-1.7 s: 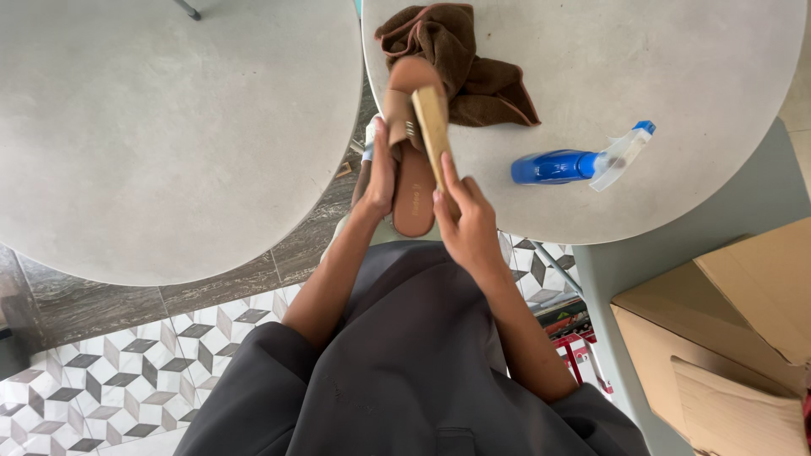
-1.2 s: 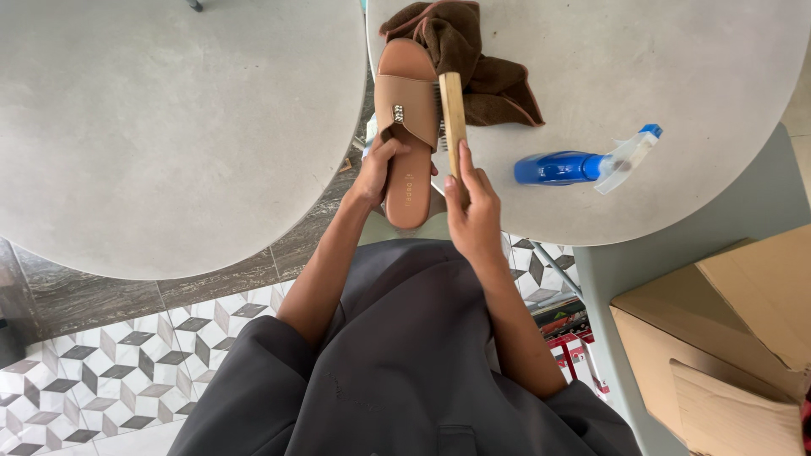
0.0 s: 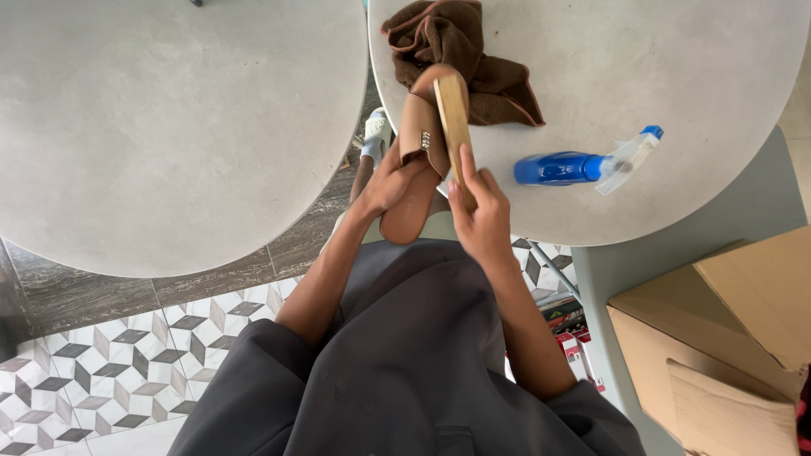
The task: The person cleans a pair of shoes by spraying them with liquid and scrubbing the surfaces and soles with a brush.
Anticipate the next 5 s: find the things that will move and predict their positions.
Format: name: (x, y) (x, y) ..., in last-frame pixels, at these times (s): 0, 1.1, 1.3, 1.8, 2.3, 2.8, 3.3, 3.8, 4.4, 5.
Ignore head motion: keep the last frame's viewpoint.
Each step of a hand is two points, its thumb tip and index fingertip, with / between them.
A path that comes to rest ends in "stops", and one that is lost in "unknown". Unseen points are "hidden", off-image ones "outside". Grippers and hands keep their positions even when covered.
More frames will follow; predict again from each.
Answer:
tan slide sandal: (422, 152) (410, 164) (415, 170) (412, 172) (410, 115) (403, 119) (401, 123) (395, 110) (389, 106) (407, 92)
wooden shoe brush: (455, 133) (454, 120) (460, 117) (459, 104) (432, 163) (421, 186) (427, 200) (424, 179) (428, 202) (437, 189)
left hand: (424, 161)/(420, 127) (413, 168)/(418, 164) (416, 174)/(407, 150) (414, 175)/(416, 155) (409, 117)/(404, 104) (369, 114)/(396, 118) (374, 115)/(384, 116) (366, 102)/(413, 122) (355, 91)/(411, 108) (376, 78)/(426, 100)
right hand: (452, 185)/(464, 144) (485, 168)/(462, 127) (488, 167)/(467, 128) (488, 159)/(472, 114) (439, 217)/(443, 175) (429, 232)/(427, 192) (440, 244)/(442, 202) (435, 228)/(438, 186) (440, 242)/(441, 201) (445, 232)/(449, 189)

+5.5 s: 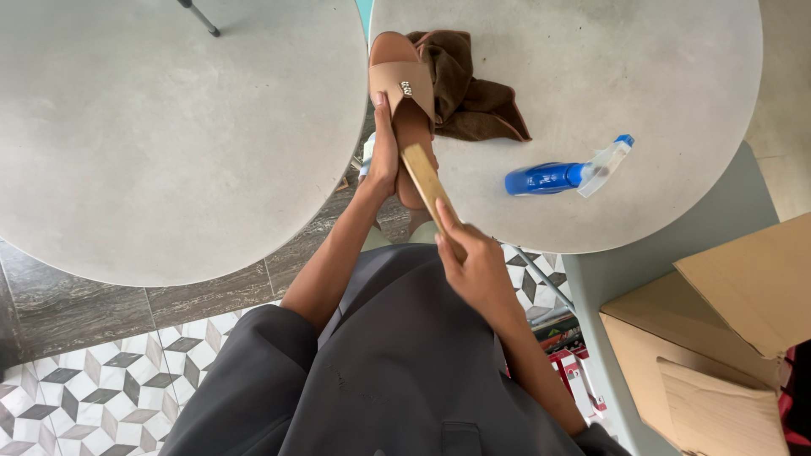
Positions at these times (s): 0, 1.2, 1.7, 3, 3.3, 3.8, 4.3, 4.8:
tan slide sandal: (407, 115) (434, 130) (435, 106) (420, 98) (434, 102) (438, 100) (432, 108) (439, 119)
wooden shoe brush: (431, 193) (466, 170) (475, 151) (465, 225) (474, 167) (481, 155) (470, 156) (476, 162)
left hand: (379, 98)/(420, 112) (414, 110)/(415, 104) (412, 90)/(415, 83) (396, 80)/(440, 105) (410, 86)/(423, 81) (421, 82)/(415, 72) (408, 92)/(440, 98) (421, 101)/(416, 88)
right hand: (437, 236)/(440, 196) (450, 213)/(458, 172) (457, 198)/(469, 157) (448, 244)/(455, 202) (455, 207)/(464, 164) (457, 194)/(469, 156) (457, 195)/(468, 156) (458, 199)/(468, 163)

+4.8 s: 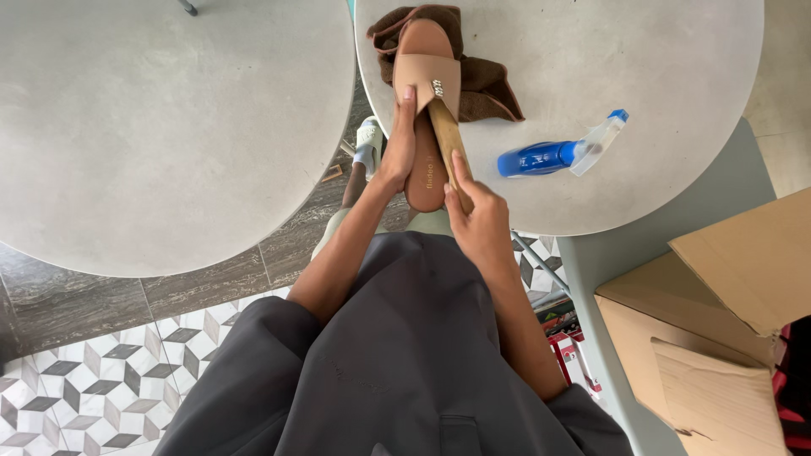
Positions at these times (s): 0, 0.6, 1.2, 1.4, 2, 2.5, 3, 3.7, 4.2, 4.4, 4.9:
tan slide sandal: (426, 108) (414, 112) (425, 120) (448, 118) (503, 125) (487, 76) (466, 72) (462, 85) (453, 96) (446, 105) (432, 107)
wooden shoe brush: (450, 144) (445, 157) (475, 132) (483, 150) stops
blue spray bottle: (560, 153) (560, 153) (560, 153) (560, 153) (634, 154) (561, 229) (536, 206) (523, 187) (555, 177) (560, 154) (555, 150)
left hand: (406, 89)/(401, 77) (390, 94)/(397, 91) (395, 99)/(442, 121) (421, 90)/(465, 113) (487, 92)/(519, 125) (454, 31)/(503, 66) (431, 38)/(484, 63) (430, 53)/(479, 76) (425, 71)/(466, 96) (418, 84)/(459, 111) (400, 90)/(450, 116)
right hand: (446, 188)/(454, 151) (448, 199)/(456, 161) (460, 185)/(471, 141) (457, 195)/(474, 169) (532, 159)/(580, 143) (495, 215)/(502, 216) (491, 188)/(496, 194) (487, 175)/(494, 179) (537, 152)/(537, 154) (540, 142)/(574, 124) (471, 200)/(494, 195)

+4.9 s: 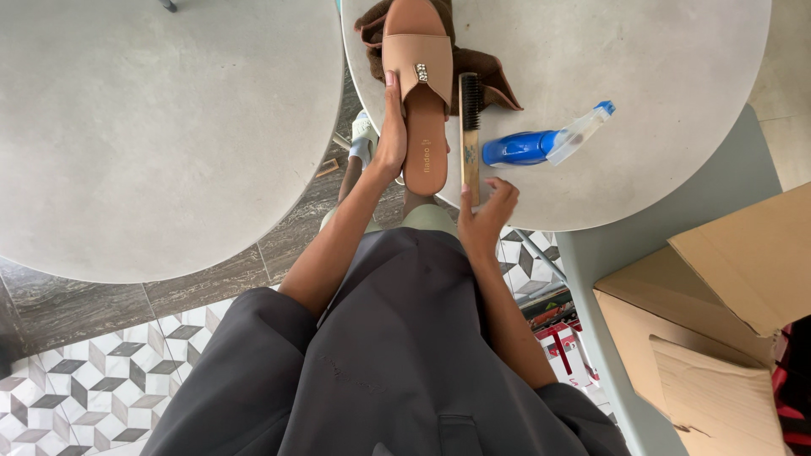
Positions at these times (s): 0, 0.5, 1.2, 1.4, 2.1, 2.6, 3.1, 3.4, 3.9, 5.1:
tan slide sandal: (421, 94) (414, 96) (417, 91) (405, 87) (401, 75) (403, 85) (388, 62) (390, 67) (393, 59) (363, 64)
wooden shoe brush: (470, 139) (469, 130) (434, 101) (412, 144) (414, 155) (409, 140) (401, 146) (415, 143) (412, 163) (426, 181)
left hand: (385, 77)/(440, 103) (380, 79)/(434, 105) (386, 80)/(395, 68) (375, 77)/(417, 89) (371, 57)/(420, 88) (377, 68)/(418, 94) (357, 56)/(412, 82) (360, 55)/(401, 59) (360, 47)/(377, 53) (311, 58)/(390, 66)
right hand: (466, 191)/(489, 184) (466, 191)/(478, 156) (430, 158)/(442, 118) (429, 198)/(432, 161) (434, 215)/(440, 175) (428, 200)/(432, 158) (422, 211)/(430, 158) (427, 190)/(435, 150) (428, 212)/(432, 168) (431, 230)/(443, 183)

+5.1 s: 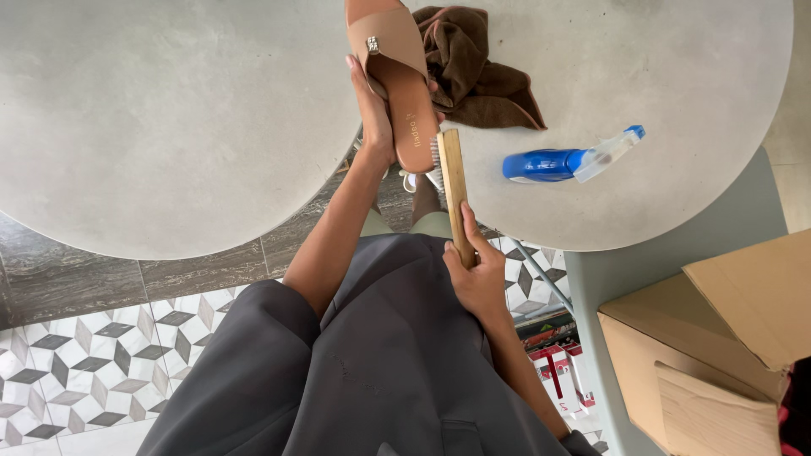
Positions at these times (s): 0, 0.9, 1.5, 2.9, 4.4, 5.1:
tan slide sandal: (397, 73) (406, 102) (411, 126) (404, 166) (389, 104) (393, 98)
wooden shoe brush: (454, 190) (445, 193) (449, 191) (457, 151) (430, 213) (436, 176)
left hand: (349, 62)/(421, 78) (365, 94)/(404, 95) (378, 127)/(410, 120) (387, 159)/(411, 166) (357, 96)/(402, 102) (366, 90)/(402, 99)
right hand: (447, 239)/(464, 195) (442, 245)/(461, 204) (443, 239)/(457, 202) (467, 206)/(476, 163) (430, 261)/(444, 218) (435, 227)/(450, 186)

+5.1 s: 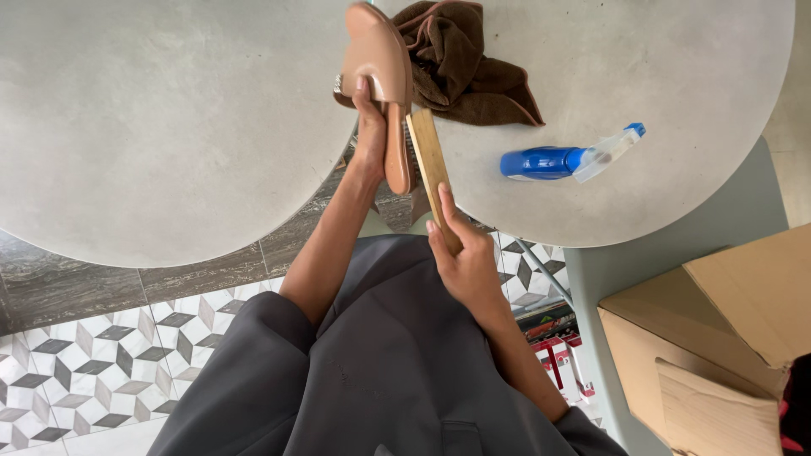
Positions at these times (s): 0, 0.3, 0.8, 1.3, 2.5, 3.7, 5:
tan slide sandal: (387, 91) (388, 101) (397, 94) (391, 90) (390, 90) (416, 115) (412, 146)
wooden shoe brush: (431, 172) (442, 178) (446, 158) (449, 159) (435, 187) (448, 162) (473, 132)
left hand: (359, 84)/(397, 92) (362, 89)/(408, 97) (369, 86)/(407, 94) (361, 81)/(411, 104) (391, 103)/(405, 113) (409, 139)/(427, 139) (376, 136)/(423, 155)
right hand: (431, 223)/(445, 182) (439, 234)/(453, 193) (439, 215)/(457, 173) (444, 217)/(460, 177) (434, 232)/(459, 188) (419, 206)/(453, 167) (468, 179)/(481, 137)

